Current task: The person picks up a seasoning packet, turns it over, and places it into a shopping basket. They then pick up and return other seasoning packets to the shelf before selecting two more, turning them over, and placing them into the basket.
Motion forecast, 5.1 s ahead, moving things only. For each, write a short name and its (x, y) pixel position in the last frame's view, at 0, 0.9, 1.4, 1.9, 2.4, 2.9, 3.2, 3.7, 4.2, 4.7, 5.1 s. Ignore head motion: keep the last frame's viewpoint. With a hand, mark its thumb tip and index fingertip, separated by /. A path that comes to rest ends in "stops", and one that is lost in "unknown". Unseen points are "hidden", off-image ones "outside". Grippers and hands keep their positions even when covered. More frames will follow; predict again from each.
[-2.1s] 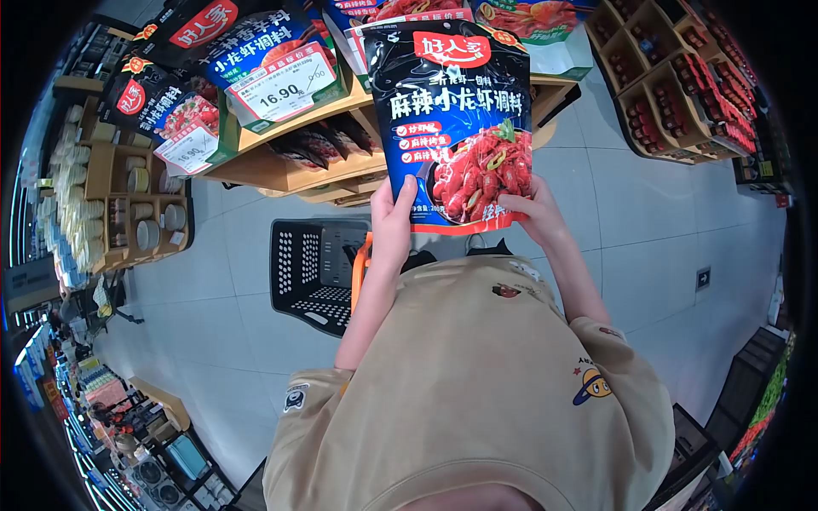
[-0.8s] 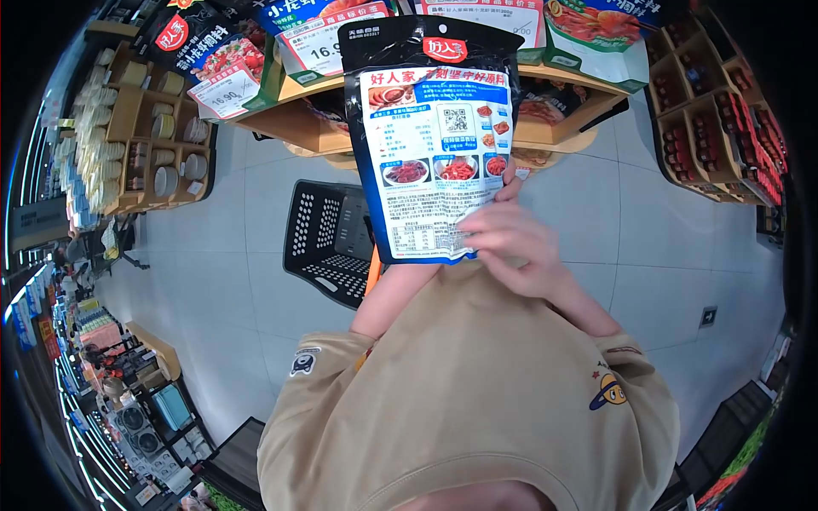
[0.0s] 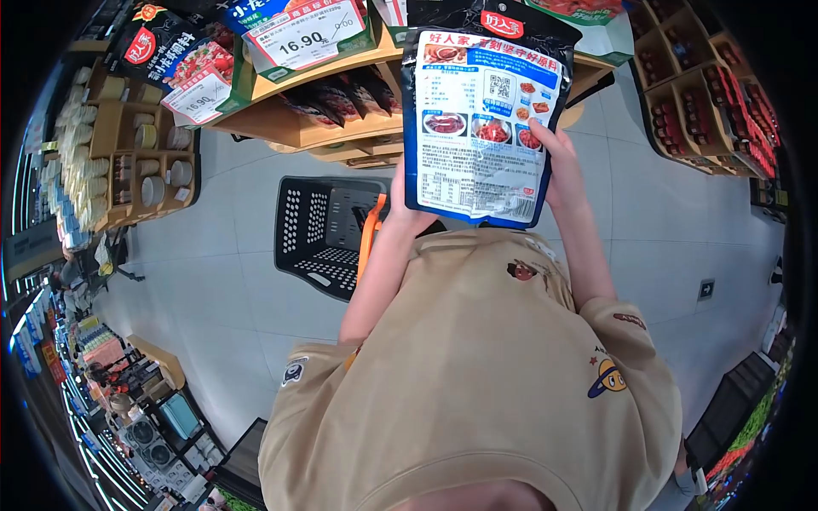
red-trimmed spicy crayfish seasoning packet: (483, 115) (477, 118) (474, 125) (522, 150) (462, 167) (323, 215) (284, 225) (321, 227) (343, 229) (357, 231) (347, 239)
left hand: (400, 146)/(448, 138) (440, 191)/(441, 166) (438, 198)/(439, 178) (435, 178)/(406, 112) (404, 197)/(387, 154) (277, 282)/(263, 243) (255, 240)/(251, 237) (305, 239)/(300, 240) (334, 241)/(332, 242) (368, 248)/(369, 246) (358, 240)/(362, 239)

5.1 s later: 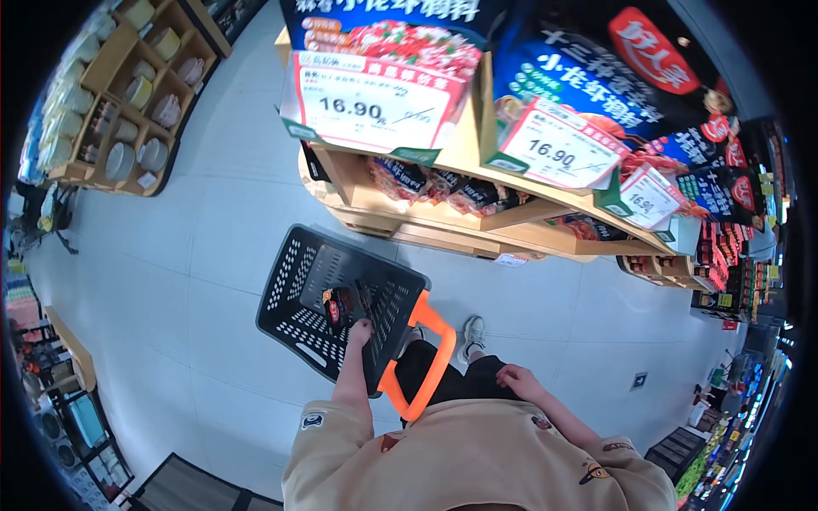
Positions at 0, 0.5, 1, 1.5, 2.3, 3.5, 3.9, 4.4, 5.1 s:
green-trimmed thirteen-spice crayfish seasoning packet: (601, 83) (601, 83) (601, 83) (673, 76) (624, 278) (579, 275) (573, 275) (578, 275) (581, 342)
left hand: (370, 323)/(370, 322) (396, 285)/(397, 277) (470, 328)/(473, 318) (444, 342)/(446, 329) (580, 359)/(574, 333) (542, 353)/(548, 328) (535, 355)/(540, 325) (548, 334)/(553, 331) (620, 318)/(620, 337)
right hand: (503, 376)/(499, 377) (533, 321)/(528, 317) (675, 136)/(681, 117) (726, 109)/(710, 106) (696, 270)/(685, 262) (602, 353)/(595, 334) (602, 354)/(594, 334) (606, 353)/(601, 342) (585, 435)/(591, 440)

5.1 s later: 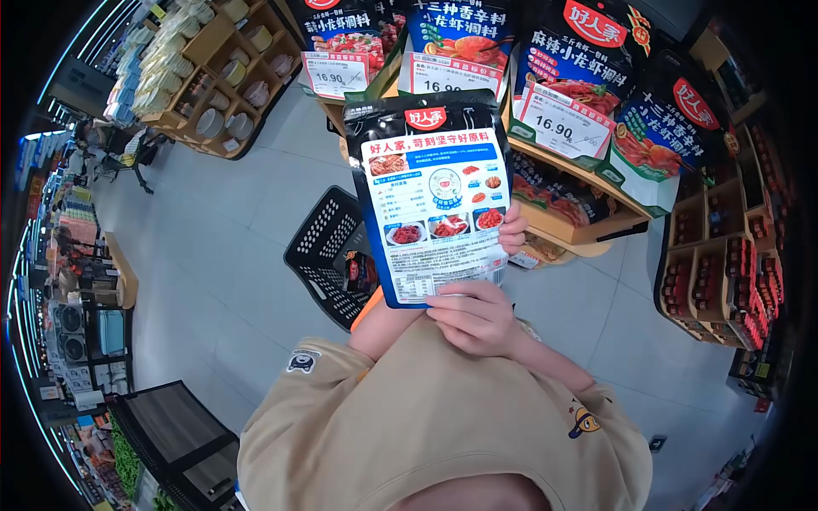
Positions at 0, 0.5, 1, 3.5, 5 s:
green-trimmed thirteen-spice crayfish seasoning packet: (435, 201) (419, 199) (430, 208) hidden (432, 251)
left hand: (487, 193)/(499, 221) (465, 188)/(477, 215) (435, 189)/(477, 197) unknown
right hand: (445, 317)/(437, 310) (502, 251)/(502, 240) (480, 274)/(476, 256) unknown

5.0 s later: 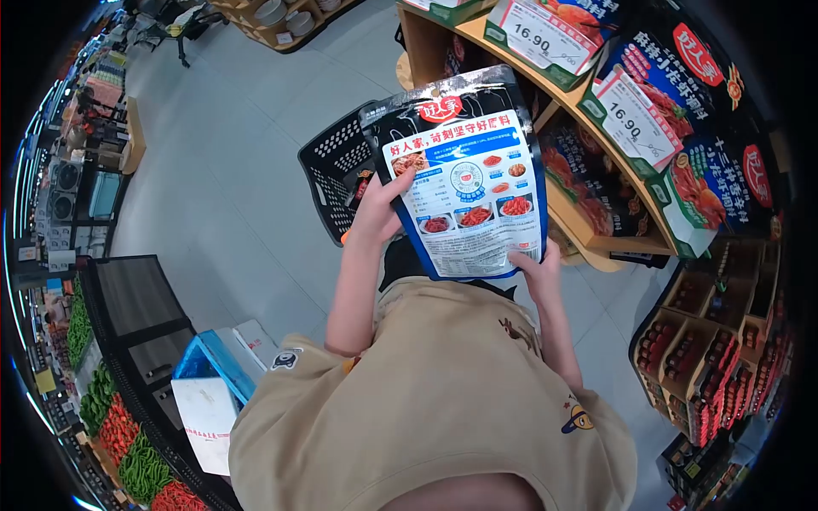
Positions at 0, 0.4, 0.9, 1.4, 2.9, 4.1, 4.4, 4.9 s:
green-trimmed thirteen-spice crayfish seasoning packet: (463, 179) (357, 158) (281, 156) (299, 134) (367, 182) stops
left hand: (409, 170)/(418, 152) (266, 155)/(286, 138) (269, 162)/(273, 156) (291, 130)/(287, 135) (364, 209)/(369, 206) (349, 180)/(354, 177) (345, 183)/(349, 180) (350, 170)/(355, 166)
right hand: (511, 254)/(513, 235) (438, 203)/(438, 187) (389, 184)/(399, 171) (392, 190)/(393, 185) (390, 190)/(394, 191) outside outside unknown

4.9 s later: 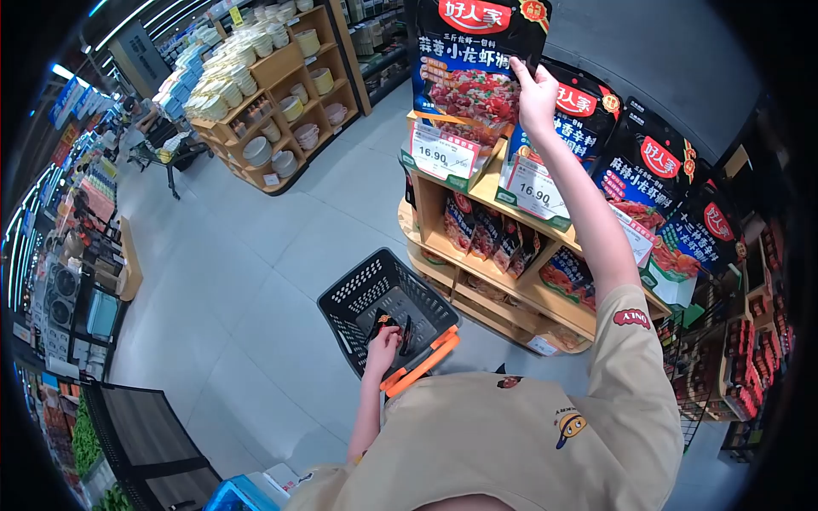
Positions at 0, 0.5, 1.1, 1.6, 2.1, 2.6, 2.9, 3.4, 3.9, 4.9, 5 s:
orange-trimmed garlic crayfish seasoning packet: (473, 61) (477, 165) (484, 254) (474, 256) (480, 262) (465, 280) (419, 303) (410, 314) (409, 316) (401, 322) (401, 322)
left hand: (395, 335)/(397, 330) (406, 280)/(416, 262) (456, 308)/(459, 301) (454, 311)/(457, 304) (457, 314)/(456, 303) (421, 277)/(434, 278) (429, 285)/(444, 291) (430, 290)/(446, 306) (424, 297)/(445, 312) (406, 301)/(432, 316) (409, 299)/(430, 316)
right hand: (515, 58)/(511, 67) (538, 154)/(529, 153) (530, 253)/(523, 245) (508, 313)/(504, 285) (509, 318)/(509, 291) (494, 337)/(497, 319) (458, 384)/(450, 350) (435, 404)/(419, 383) (433, 404)/(417, 386) (425, 405)/(413, 391) (423, 405)/(412, 391)

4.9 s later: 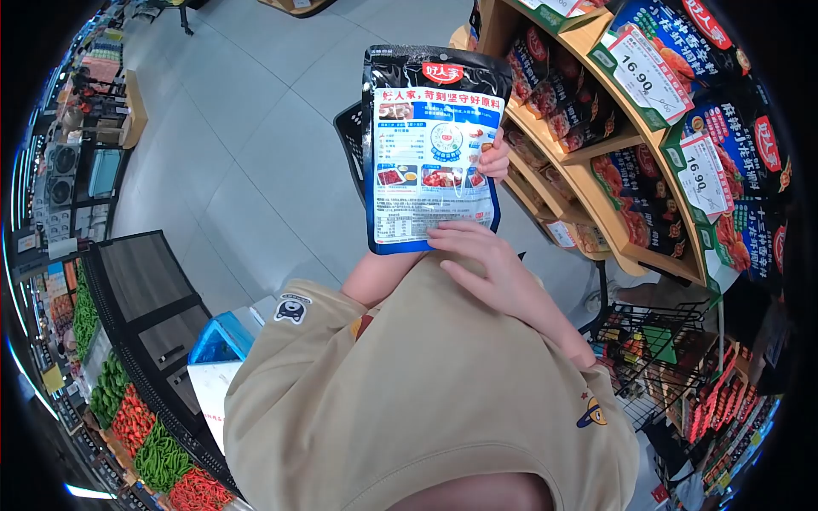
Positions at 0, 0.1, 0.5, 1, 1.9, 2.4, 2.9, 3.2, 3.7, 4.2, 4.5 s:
orange-trimmed garlic crayfish seasoning packet: (435, 151) (434, 150) (435, 143) (435, 144) (509, 155) (540, 170) (495, 193) (424, 131) (373, 103) (399, 137) (403, 144)
left hand: (460, 118)/(491, 149) (462, 118)/(485, 148) (463, 116)/(488, 144) (469, 116)/(495, 138) (456, 109)/(454, 131) (507, 145)/(473, 99) (463, 175)/(459, 166) (384, 126)/(377, 124) (367, 102)/(358, 109) (400, 153)/(396, 156) (397, 166)/(397, 167)

